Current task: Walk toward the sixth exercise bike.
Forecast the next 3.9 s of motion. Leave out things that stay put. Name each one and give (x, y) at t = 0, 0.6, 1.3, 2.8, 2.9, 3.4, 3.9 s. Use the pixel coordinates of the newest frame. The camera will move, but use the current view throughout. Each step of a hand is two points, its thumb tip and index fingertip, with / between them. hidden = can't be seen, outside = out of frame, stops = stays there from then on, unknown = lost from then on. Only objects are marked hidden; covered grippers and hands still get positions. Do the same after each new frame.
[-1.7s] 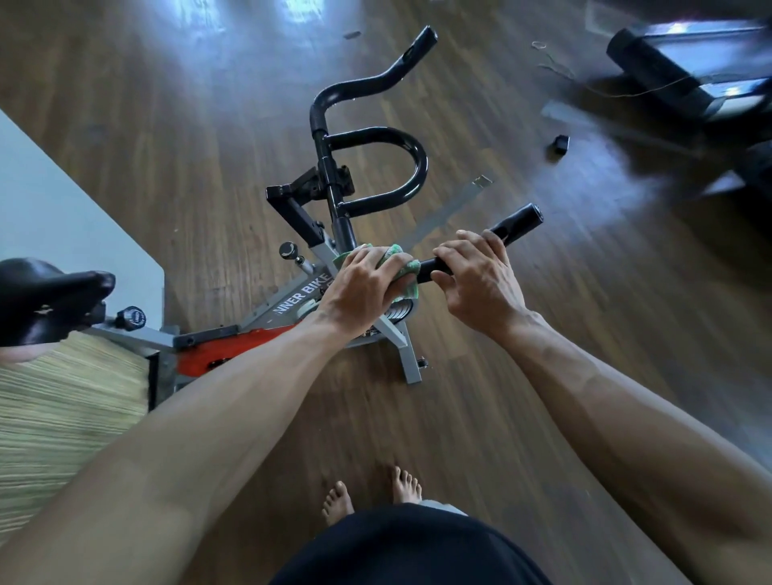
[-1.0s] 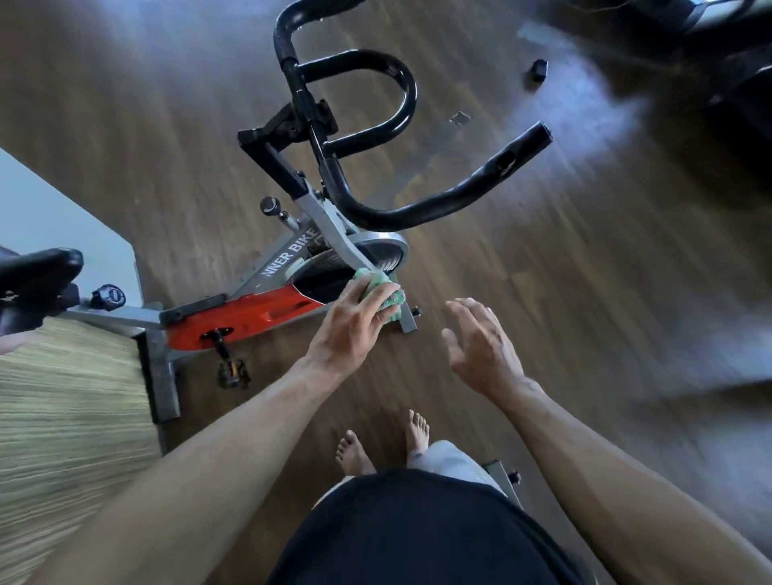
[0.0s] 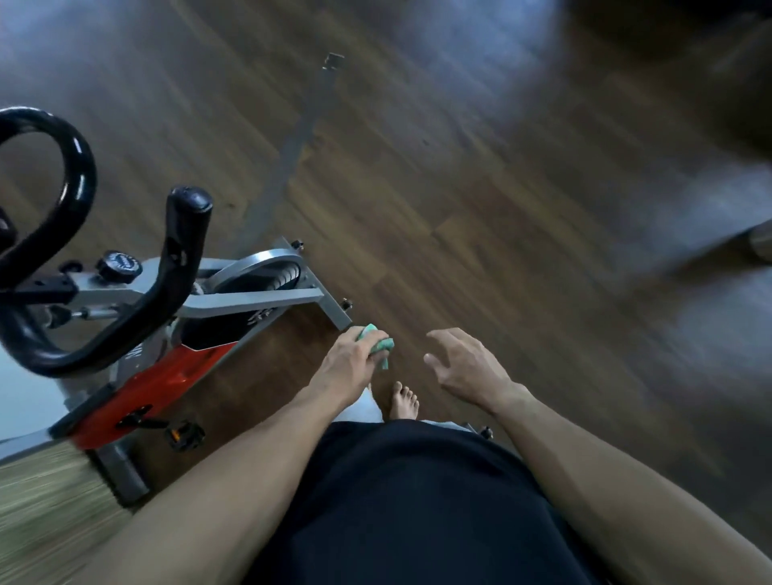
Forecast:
green checkered rag: (378, 343) (444, 224) (409, 95) outside outside outside (29, 46)
left hand: (384, 348)/(385, 334) (448, 230)/(453, 222) (414, 93)/(411, 91) outside outside outside (22, 37)/(23, 51)
right hand: (427, 354)/(429, 334) (483, 232)/(484, 221) (448, 84)/(445, 84) outside outside outside (3, 13)/(4, 33)

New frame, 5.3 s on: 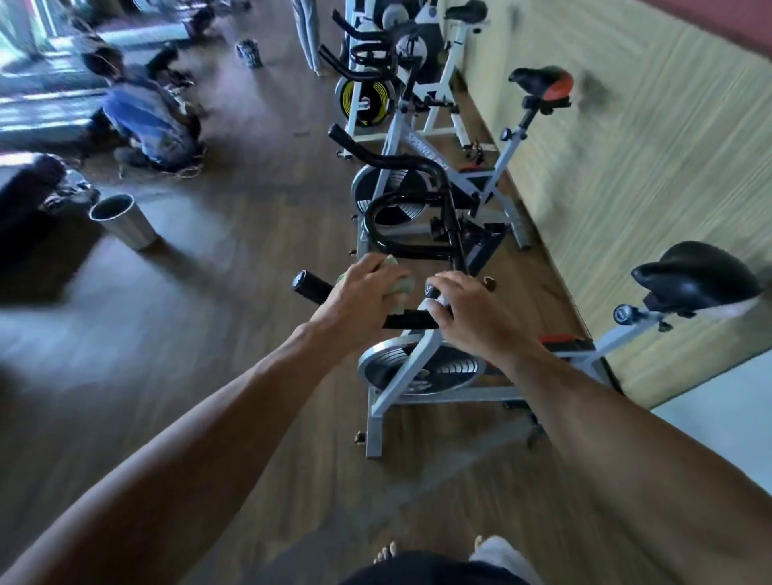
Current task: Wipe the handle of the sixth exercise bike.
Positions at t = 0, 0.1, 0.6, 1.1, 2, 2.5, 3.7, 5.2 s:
green checkered rag: (394, 283) (386, 299) (357, 302) (332, 282) (369, 302) (372, 299) (433, 311) (419, 314)
left hand: (400, 295)/(402, 277) (397, 319)/(396, 302) (374, 300)/(356, 298) (353, 286)/(336, 283) (399, 317)/(380, 307) (410, 320)/(393, 308) (450, 321)/(430, 260) (381, 319)/(379, 308)
right hand: (432, 301)/(432, 282) (427, 306)/(427, 297) (432, 313)/(427, 311) (432, 314)/(428, 312) (435, 316)/(430, 313) (437, 320)/(431, 309) (451, 309)/(440, 308) (419, 318)/(427, 303)

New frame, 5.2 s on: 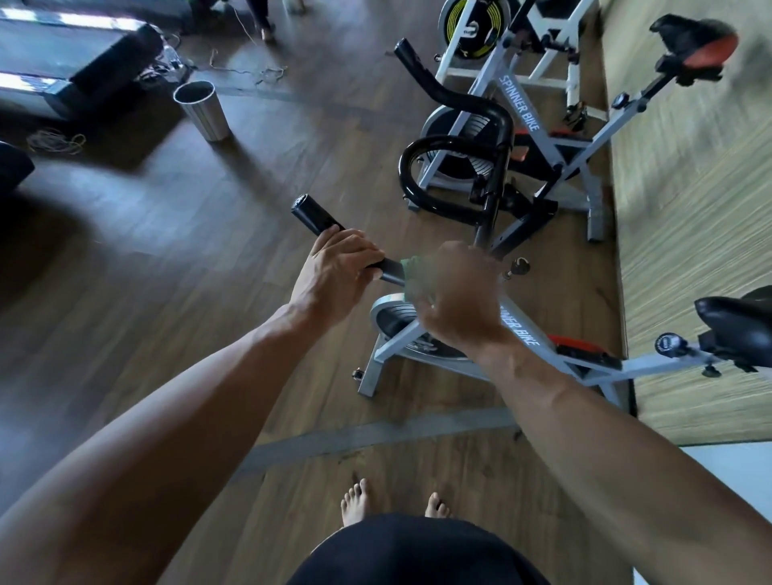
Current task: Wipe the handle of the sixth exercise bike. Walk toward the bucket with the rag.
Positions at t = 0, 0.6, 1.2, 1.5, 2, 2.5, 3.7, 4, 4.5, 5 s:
green checkered rag: (420, 275) (443, 266) (433, 269) (450, 262) (462, 253) (453, 265) (416, 281) (419, 281) (397, 381) (305, 441)
left hand: (377, 268)/(379, 256) (376, 267)/(378, 254) (388, 277)/(384, 254) (396, 279)/(389, 255) (396, 280)/(388, 254) (397, 279)/(388, 254) (397, 284)/(390, 258) (389, 311)/(390, 268) (364, 402)/(360, 375) (264, 482)/(258, 455)
right hand: (416, 278)/(433, 265) (433, 272)/(437, 259) (422, 284)/(421, 264) (445, 270)/(444, 267) (459, 262)/(456, 265) (447, 279)/(448, 278) (415, 279)/(421, 260) (419, 276)/(421, 256) (391, 378)/(391, 358) (292, 442)/(307, 431)

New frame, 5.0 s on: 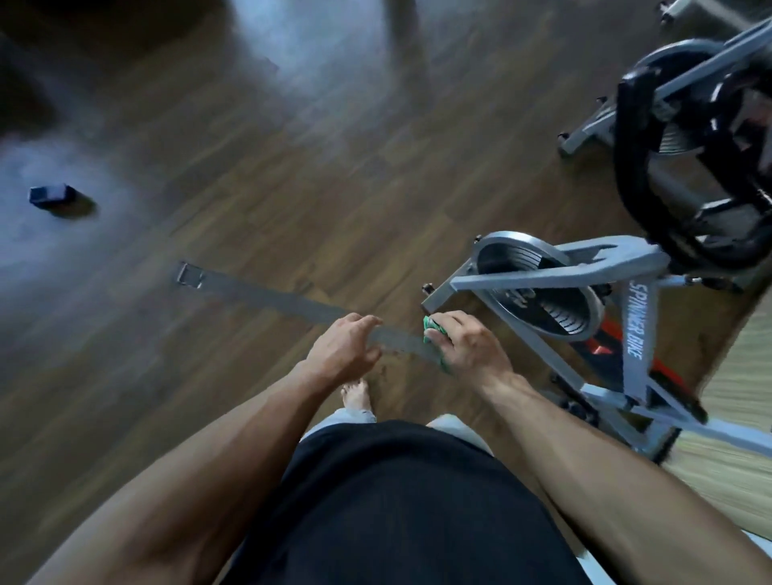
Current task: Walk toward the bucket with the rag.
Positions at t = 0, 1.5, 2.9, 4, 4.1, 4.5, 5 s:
green checkered rag: (434, 332) (362, 46) outside outside outside outside outside
left hand: (384, 347)/(380, 320) (326, 55)/(326, 56) outside outside outside outside outside
right hand: (428, 327)/(434, 323) (354, 32)/(363, 49) outside outside unknown

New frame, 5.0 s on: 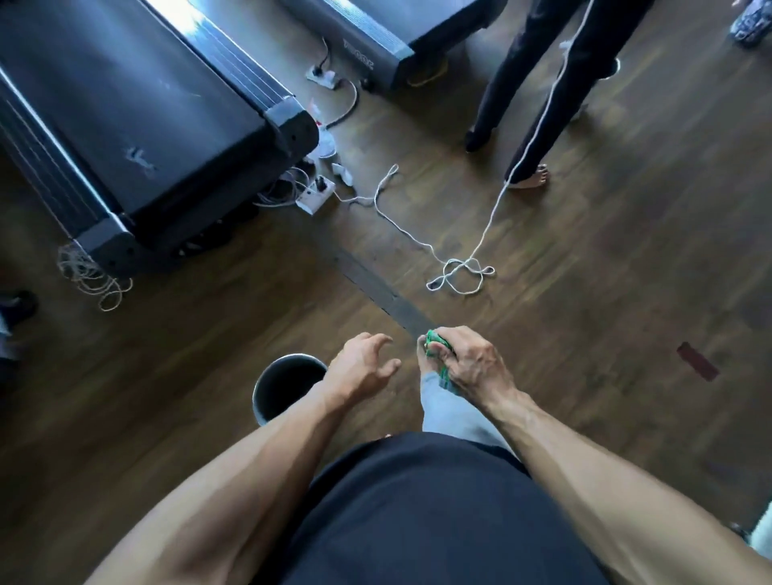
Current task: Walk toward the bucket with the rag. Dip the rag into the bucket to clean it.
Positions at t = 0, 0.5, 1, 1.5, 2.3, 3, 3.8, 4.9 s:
green checkered rag: (440, 355) (384, 214) (242, 169) (125, 218) (144, 294) (224, 350) (273, 362) (272, 365)
left hand: (398, 361)/(391, 342) (355, 241)/(341, 237) (241, 206)/(229, 213) (150, 249)/(144, 271) (180, 288)/(194, 310) (251, 341)/(269, 351) (270, 354)/(283, 368) (274, 350)/(286, 366)
right hand: (428, 339)/(432, 339) (370, 206)/(375, 210) (241, 169)/(241, 171) (127, 216)/(125, 223) (147, 288)/(148, 299) (236, 356)/(240, 361) (267, 353)/(283, 376) (259, 363)/(270, 379)

